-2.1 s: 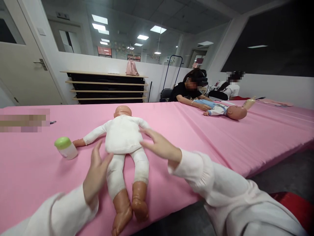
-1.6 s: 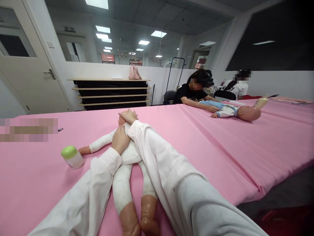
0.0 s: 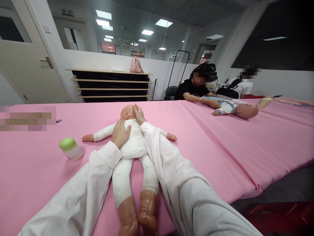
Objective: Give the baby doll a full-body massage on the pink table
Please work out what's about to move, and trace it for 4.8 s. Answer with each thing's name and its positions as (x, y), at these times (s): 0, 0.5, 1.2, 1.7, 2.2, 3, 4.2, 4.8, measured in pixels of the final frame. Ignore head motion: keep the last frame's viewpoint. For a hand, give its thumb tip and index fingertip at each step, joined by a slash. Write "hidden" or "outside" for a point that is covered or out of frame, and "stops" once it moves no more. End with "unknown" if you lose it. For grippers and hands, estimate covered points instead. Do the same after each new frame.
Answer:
small bottle with green cap: (71, 149) (90, 154) (123, 164) (89, 156) stops
left hand: (129, 125)/(125, 119) (94, 141)/(74, 126) (120, 165)/(123, 155) (130, 190)/(132, 169) (165, 215)/(163, 158) (148, 141)/(151, 142) (136, 137)/(135, 128) (148, 146)/(153, 144)
right hand: (133, 106)/(135, 103) (123, 136)/(115, 133) (130, 149)/(108, 159) (132, 145)/(118, 144) (129, 143)/(126, 130) (119, 133)/(115, 133) (130, 124)/(126, 117) (119, 135)/(115, 136)

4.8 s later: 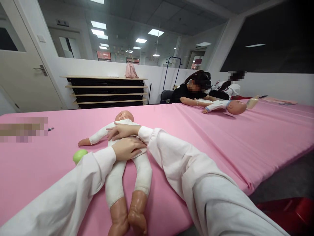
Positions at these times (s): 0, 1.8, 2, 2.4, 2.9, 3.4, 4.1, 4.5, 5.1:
left hand: (141, 150)/(147, 147) (118, 152)/(110, 142) (123, 136)/(114, 126) (114, 126)/(110, 125) (101, 134)/(92, 127) (115, 190)/(125, 180) unknown
right hand: (113, 140)/(108, 141) (139, 153)/(137, 139) (137, 133)/(134, 132) (135, 131)/(135, 125) (155, 132)/(156, 126) (146, 202)/(132, 182) (121, 148)/(111, 142) (119, 133)/(117, 127) (127, 127)/(129, 121)

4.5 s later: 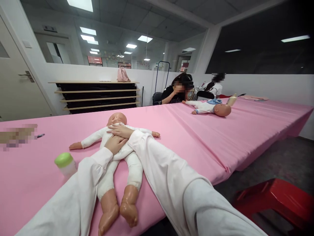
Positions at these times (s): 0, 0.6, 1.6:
left hand: (127, 138)/(128, 139) (118, 127)/(117, 120) (109, 195)/(118, 180)
right hand: (112, 132)/(110, 128) (120, 127)/(122, 121) (138, 194)/(127, 182)

